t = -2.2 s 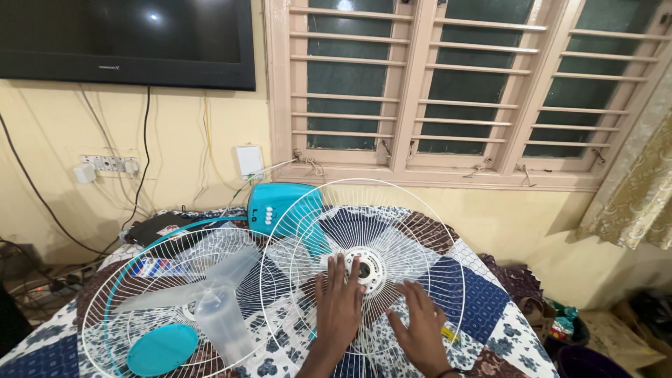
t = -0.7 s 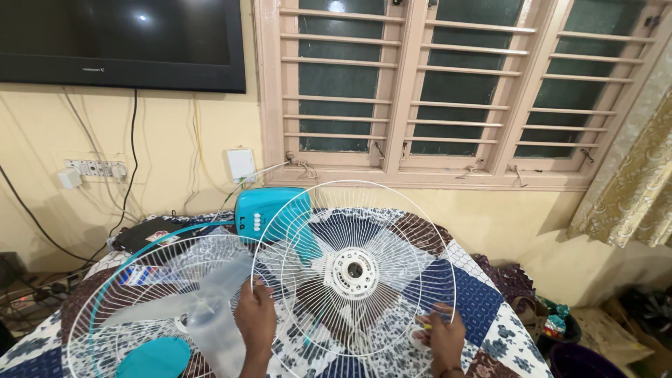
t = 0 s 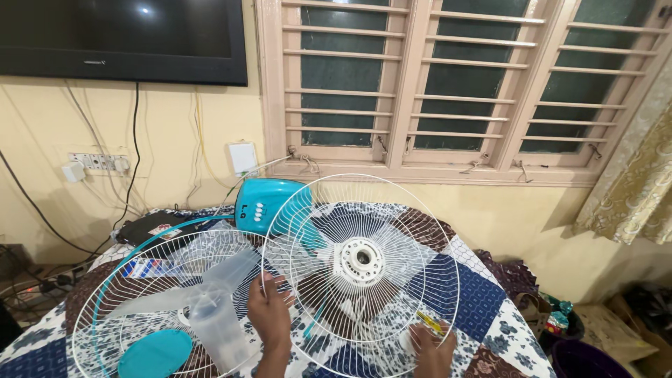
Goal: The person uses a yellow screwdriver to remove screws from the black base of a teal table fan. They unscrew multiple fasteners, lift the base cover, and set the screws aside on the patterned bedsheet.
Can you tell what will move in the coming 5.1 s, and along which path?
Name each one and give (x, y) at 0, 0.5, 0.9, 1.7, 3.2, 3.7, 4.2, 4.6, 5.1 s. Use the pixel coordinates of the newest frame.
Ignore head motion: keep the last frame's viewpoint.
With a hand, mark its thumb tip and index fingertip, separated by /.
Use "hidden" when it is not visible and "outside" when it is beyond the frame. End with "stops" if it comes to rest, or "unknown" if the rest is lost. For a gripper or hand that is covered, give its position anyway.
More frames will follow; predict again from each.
teal table fan with rear grille: (331, 252) (327, 251) (331, 247) (342, 242) (347, 247) (345, 247) (349, 234) (345, 234) (346, 239)
white front grille with fan blades: (178, 310) (178, 310) (178, 310) (168, 311) (133, 309) stops
left hand: (268, 274)/(274, 274) (263, 282)/(266, 280) (287, 282)/(282, 279) (277, 325)/(276, 297) (324, 284)/(319, 272) (308, 265)/(310, 267) (318, 288)/(312, 286) (274, 263)/(247, 247) (279, 249)/(256, 245)
right hand: (421, 323)/(442, 322) (391, 339)/(392, 338) (413, 325)/(410, 323) (435, 300)/(430, 299) (400, 300)/(446, 277) (353, 320)/(330, 289) (390, 305)/(355, 283) (379, 314)/(374, 281) (372, 290)/(365, 264)

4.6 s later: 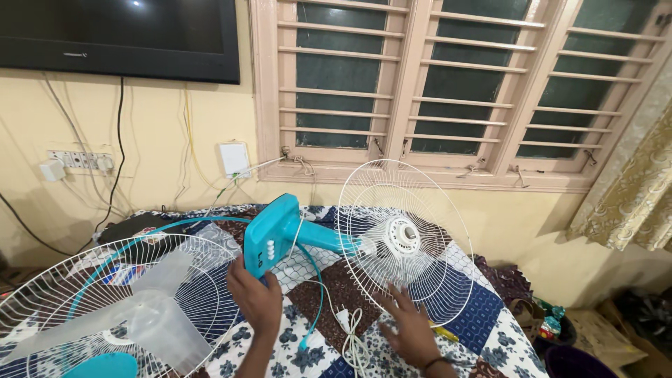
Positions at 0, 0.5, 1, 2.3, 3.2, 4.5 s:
teal table fan with rear grille: (344, 243) (345, 248) (355, 255) (358, 265) (363, 265) (341, 270)
left hand: (269, 273)/(240, 257) (274, 258)/(249, 253) (308, 291)/(288, 298) (275, 258)/(274, 247) (302, 253)/(307, 257) (317, 294)/(307, 287)
right hand: (379, 328)/(374, 293) (372, 302)/(365, 274) (386, 282)/(380, 265) (296, 338)/(320, 289) (357, 353)/(363, 303) (387, 301)/(395, 274)

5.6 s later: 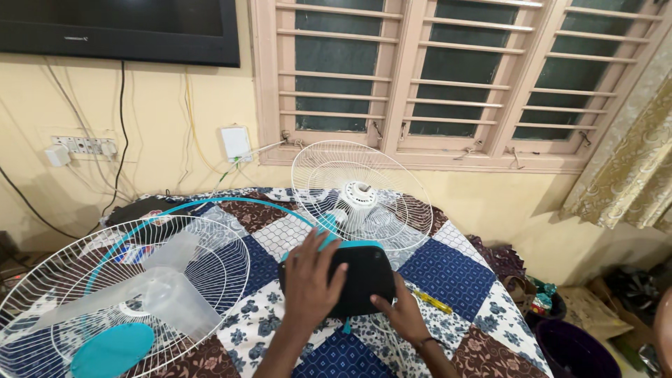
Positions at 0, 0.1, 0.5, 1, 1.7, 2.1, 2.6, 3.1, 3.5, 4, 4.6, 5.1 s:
yellow screwdriver: (432, 301) (432, 301) (432, 301) (426, 303) (420, 310) (417, 310) (437, 302) (404, 302) (404, 304) (400, 297) (400, 308) (411, 311)
left hand: (344, 266)/(334, 240) (359, 265)/(350, 235) (365, 265)/(354, 238) (355, 272)/(344, 243) (363, 333)/(353, 328) (398, 335)/(386, 333) (366, 291)/(349, 304) (346, 275)/(333, 246) (341, 287)/(324, 258) (333, 286)/(319, 265) (364, 289)/(347, 255) (377, 264)/(368, 252)
right hand: (371, 297)/(383, 272) (378, 301)/(394, 267) (429, 297)/(439, 275) (425, 311)/(425, 291) (405, 310)/(410, 301) (408, 320)/(407, 305) (424, 302)/(423, 285) (383, 291)/(396, 280) (386, 294)/(394, 281) (379, 295)/(385, 281) (382, 301)/(387, 289) (396, 307)/(405, 288)

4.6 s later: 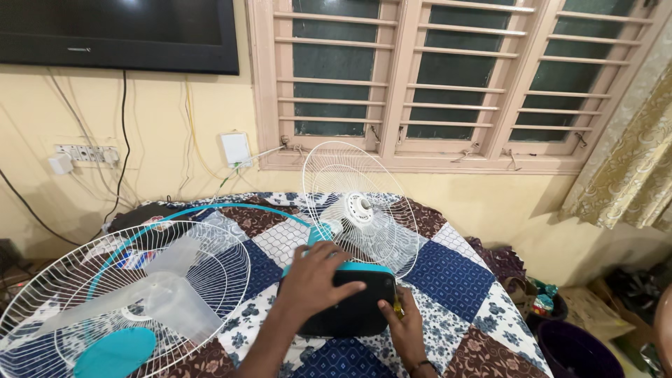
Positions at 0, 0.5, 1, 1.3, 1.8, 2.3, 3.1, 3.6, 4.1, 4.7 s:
yellow screwdriver: (398, 307) (408, 309) (409, 294) (415, 288) (391, 308) (388, 307) (385, 310) (384, 308) (384, 308) (389, 297)
left hand: (363, 289)/(346, 256) (375, 264)/(367, 253) (381, 275)/(368, 265) (376, 273)/(365, 260) (379, 275)/(366, 267) (372, 259)/(353, 254) (381, 271)/(359, 276) (381, 271)/(357, 273) (382, 273)/(358, 277) (382, 269)/(361, 265)
right hand: (381, 302)/(386, 290) (395, 308)/(403, 289) (400, 300)/(402, 281) (407, 296)/(421, 277) (393, 322)/(391, 304) (391, 314)/(384, 298) (390, 317)/(377, 304) (390, 317)/(377, 305) (390, 315)/(378, 304) (394, 304)/(392, 292)

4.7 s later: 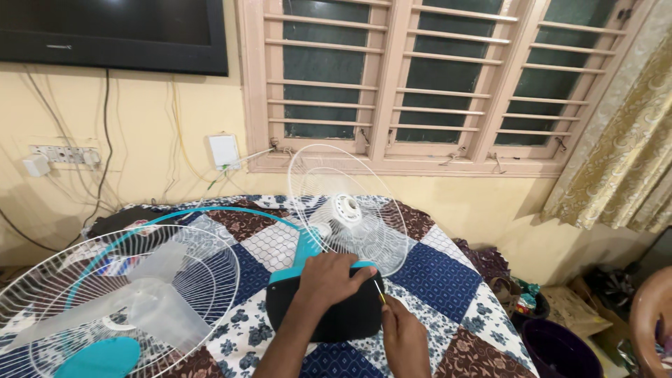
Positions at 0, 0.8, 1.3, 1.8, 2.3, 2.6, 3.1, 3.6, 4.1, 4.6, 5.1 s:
yellow screwdriver: (382, 299) (402, 321) (386, 316) (383, 311) (382, 313) (381, 310) (380, 298) (404, 320) (387, 318) (382, 321) (376, 315)
left hand: (375, 272)/(353, 268) (358, 264)/(355, 248) (356, 287)/(377, 259) (346, 286)/(351, 263) (345, 288)/(349, 256) (344, 289)/(349, 259) (344, 293)/(349, 260) (339, 296)/(343, 269) (367, 296)/(364, 272) (347, 301)/(343, 271) (375, 319)/(380, 320)
right hand: (387, 306)/(385, 294) (409, 319)/(391, 312) (398, 321)/(377, 317) (393, 314)/(373, 310) (391, 314)/(371, 312) (388, 310)/(372, 308) (380, 315)/(387, 300) (397, 330)/(400, 304) (394, 333)/(387, 327) (390, 332)/(378, 327) (380, 330)/(375, 324)

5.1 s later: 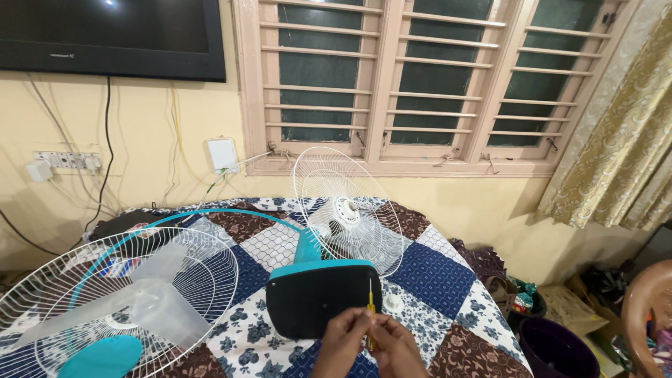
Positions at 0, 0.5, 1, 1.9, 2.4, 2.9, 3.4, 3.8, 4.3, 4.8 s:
yellow screwdriver: (371, 313) (376, 322) (377, 321) (377, 308) (384, 312) (381, 310) (380, 309) (375, 322) (381, 322) (378, 313)
left hand: (369, 316)/(374, 317) (373, 309)/(378, 312) (368, 307)/(373, 309) (342, 301)/(337, 282) (364, 293)/(368, 292) (362, 299)/(365, 279) (371, 302)/(376, 303) (373, 305)/(377, 308) (371, 302)/(380, 307) (356, 304)/(360, 301)
right hand: (374, 327)/(370, 321) (391, 321)/(416, 286) (376, 310)/(387, 285) (378, 315)/(374, 324) (384, 324)/(383, 322) (383, 321)/(373, 326) (381, 320)/(383, 316) (367, 341)/(393, 296) (392, 323)/(370, 324) (380, 329)/(382, 307)

